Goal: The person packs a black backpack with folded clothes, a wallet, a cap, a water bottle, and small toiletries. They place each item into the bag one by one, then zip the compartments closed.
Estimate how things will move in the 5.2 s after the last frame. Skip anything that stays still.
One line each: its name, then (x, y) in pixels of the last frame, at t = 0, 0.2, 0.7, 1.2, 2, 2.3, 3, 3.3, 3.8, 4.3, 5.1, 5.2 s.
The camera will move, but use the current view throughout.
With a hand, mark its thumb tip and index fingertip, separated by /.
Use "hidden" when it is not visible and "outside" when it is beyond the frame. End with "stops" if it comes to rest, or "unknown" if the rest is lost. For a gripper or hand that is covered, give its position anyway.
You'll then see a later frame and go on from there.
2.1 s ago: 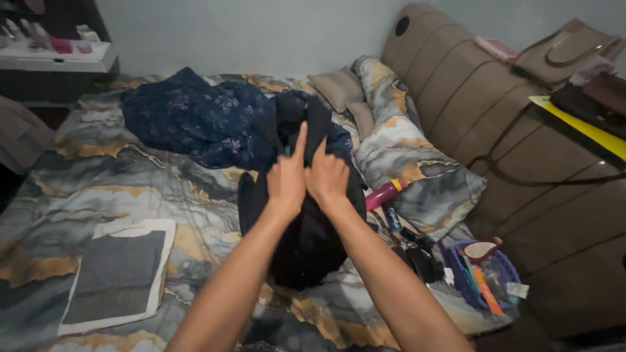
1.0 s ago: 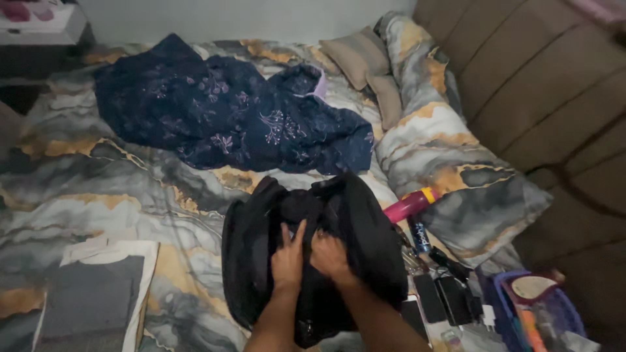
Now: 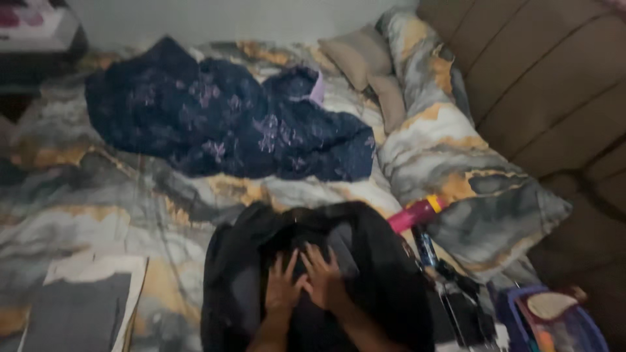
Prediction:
black garment: (305, 274) (302, 269) (304, 261) stops
gray T-shirt with yellow print: (76, 318) (76, 318) (76, 318) (76, 318) (76, 318) (76, 318) outside (85, 345) (93, 328) (106, 315) (93, 300) (106, 292)
left hand: (305, 275)/(294, 250) (301, 261)/(286, 239) (295, 311)/(288, 285) (293, 315)/(292, 279) (137, 332)/(95, 292) outside outside outside outside (84, 306)/(84, 298) (61, 306)/(47, 293) (75, 301)/(66, 308)
right hand: (302, 282)/(305, 250) (302, 278)/(307, 245) (293, 320)/(300, 274) (290, 327)/(294, 283) (130, 350)/(98, 300) outside outside outside outside/(97, 345) (109, 334)/(113, 322) (106, 314)/(123, 282) (112, 307)/(133, 298)

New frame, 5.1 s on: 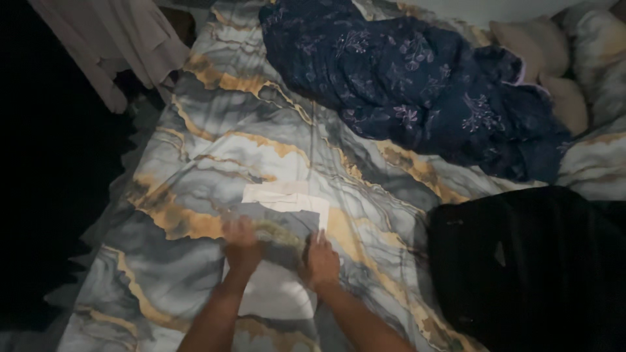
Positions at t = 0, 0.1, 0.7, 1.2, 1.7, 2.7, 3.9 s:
gray T-shirt with yellow print: (277, 238) (278, 232) (291, 235) (386, 232) outside (599, 311) (548, 297)
left hand: (256, 235)/(248, 218) (253, 230)/(241, 231) (275, 218)/(271, 227) (366, 217)/(365, 197) outside (561, 304)/(537, 295) outside/(516, 331)
right hand: (299, 260)/(315, 235) (302, 255)/(314, 252) (310, 255)/(317, 245) (429, 242)/(389, 231) outside outside/(614, 333) outside/(556, 343)

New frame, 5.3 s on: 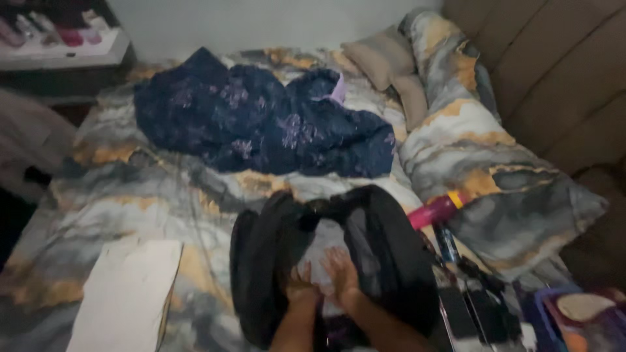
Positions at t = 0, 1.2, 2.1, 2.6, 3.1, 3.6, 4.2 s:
gray T-shirt with yellow print: (323, 254) outside stops
white folded shirt: (127, 296) (127, 296) (127, 296) (148, 307) (168, 289) (153, 296) (151, 286)
left hand: (321, 287)/(313, 264) (256, 304)/(237, 264) outside/(138, 334) outside/(158, 343) (169, 287)/(169, 282) (156, 292)/(157, 285) (150, 286)/(153, 283)
right hand: (323, 288)/(323, 258) (249, 292)/(261, 251) (172, 337)/(169, 308) outside/(163, 335) (177, 280)/(187, 279) (154, 297)/(157, 261) (164, 288)/(167, 278)

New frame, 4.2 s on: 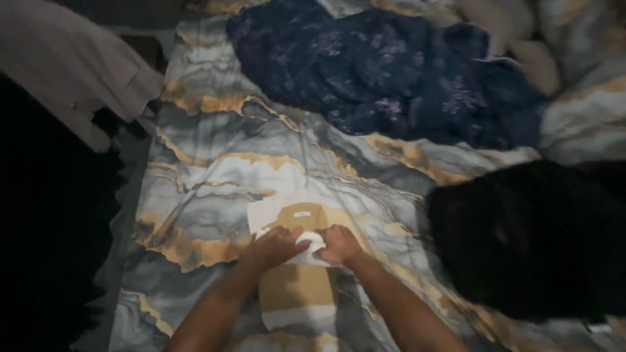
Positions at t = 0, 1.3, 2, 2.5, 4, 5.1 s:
white folded shirt: (301, 246) outside (614, 266) (514, 251) (479, 277) (477, 290)
left hand: (300, 247)/(302, 243) outside outside (524, 255)/(525, 244) (474, 327)/(473, 316) (496, 262)/(487, 240)
right hand: (317, 251)/(314, 239) outside outside (558, 257)/(558, 252) (542, 335)/(534, 326) (487, 326)/(507, 282)

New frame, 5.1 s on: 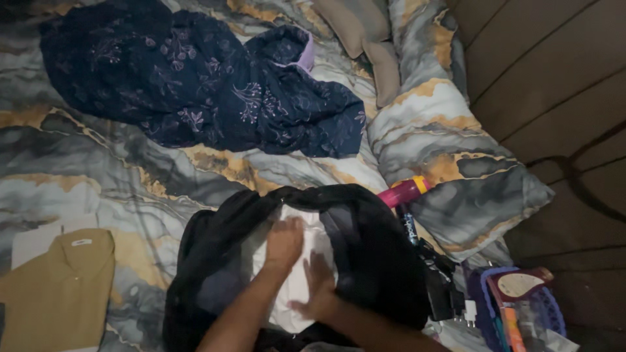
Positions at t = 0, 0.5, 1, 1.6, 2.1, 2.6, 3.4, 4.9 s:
white folded shirt: (296, 269) (300, 266) (292, 290) (279, 314) stops
mustard and white collared shirt: (57, 291) (57, 291) (57, 291) (57, 291) (57, 291) (57, 291) (69, 284) (52, 272)
left hand: (303, 240)/(299, 221) (284, 225)/(272, 212) (290, 269)/(275, 241) outside outside outside (35, 264)/(34, 259) (25, 252)/(43, 249)
right hand: (288, 302)/(305, 258) (300, 314)/(307, 269) (287, 288)/(295, 244) outside/(274, 311) outside outside/(7, 309) (73, 245)/(95, 240) (71, 237)/(62, 242)

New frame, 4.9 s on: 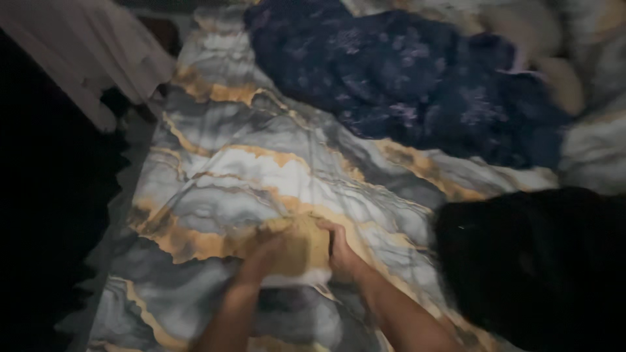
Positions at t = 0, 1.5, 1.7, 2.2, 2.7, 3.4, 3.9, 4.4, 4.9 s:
mustard and white collared shirt: (296, 249) (453, 275) (604, 304) outside (611, 298) (539, 291) (523, 300) (590, 312) (590, 312)
left hand: (292, 227)/(294, 225) (441, 304)/(460, 282) (618, 331)/(622, 303) outside (615, 301)/(614, 277) (516, 288)/(505, 267) (535, 340)/(516, 308) outside outside
right hand: (326, 224)/(310, 224) (505, 310)/(469, 281) outside outside outside (554, 326)/(574, 298) (526, 344)/(533, 312) outside/(625, 333) outside

